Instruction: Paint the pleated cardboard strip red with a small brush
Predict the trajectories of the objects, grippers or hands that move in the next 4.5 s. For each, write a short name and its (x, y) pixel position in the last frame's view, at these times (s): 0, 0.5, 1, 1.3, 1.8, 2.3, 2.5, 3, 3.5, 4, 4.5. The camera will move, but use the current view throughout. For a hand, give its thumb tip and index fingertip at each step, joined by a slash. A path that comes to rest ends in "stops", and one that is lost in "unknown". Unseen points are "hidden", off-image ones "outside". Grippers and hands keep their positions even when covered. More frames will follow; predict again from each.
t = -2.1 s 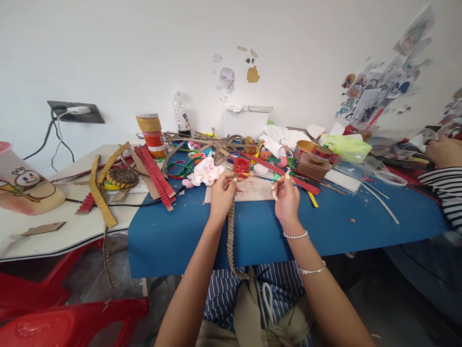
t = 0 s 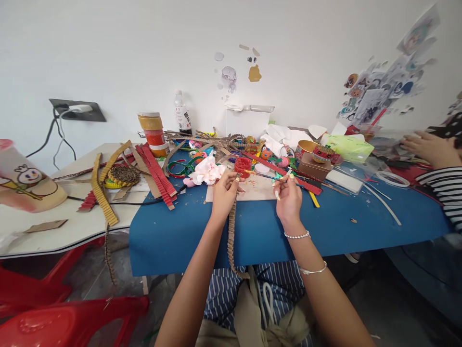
pleated cardboard strip: (232, 224) (231, 224) (231, 224) (230, 223) (230, 224) (231, 224) (231, 226) (231, 223) (228, 193) (220, 184) (222, 193)
small paintbrush: (269, 176) (269, 175) (270, 176) (270, 177) (271, 180) (272, 175) (272, 175) (284, 175) (275, 141) (272, 148) (277, 150)
left hand: (239, 180)/(240, 177) (239, 180)/(239, 177) (238, 180)/(240, 177) (239, 181)/(239, 178) (239, 181)/(240, 177) (240, 181)/(240, 177) (239, 180)/(239, 177) (238, 178)/(237, 177) (238, 158)/(238, 158) (228, 144)/(228, 143) (226, 148)/(225, 145)
right hand: (292, 176)/(282, 181) (294, 176)/(284, 181) (294, 176)/(285, 182) (294, 176)/(285, 183) (296, 177)/(288, 184) (297, 176)/(287, 180) (296, 176)/(286, 181) (294, 170)/(283, 173) (272, 135)/(264, 138) (269, 144)/(261, 145) (275, 143)/(267, 149)

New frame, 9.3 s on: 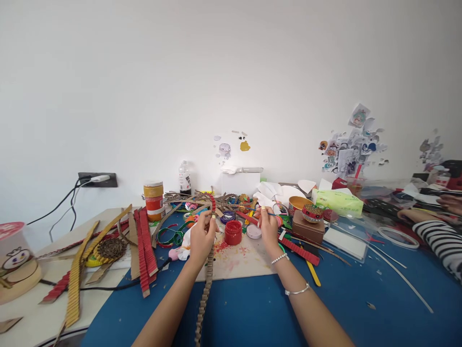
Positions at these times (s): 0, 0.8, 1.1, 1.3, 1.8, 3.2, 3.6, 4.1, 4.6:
small paintbrush: (267, 214) (264, 210) (263, 211) (263, 211) (263, 211) (248, 214) stops
left hand: (215, 218)/(214, 214) (218, 219)/(219, 215) (218, 219)/(219, 212) (218, 219)/(219, 213) (219, 218)/(220, 213) (222, 222)/(223, 217) stops

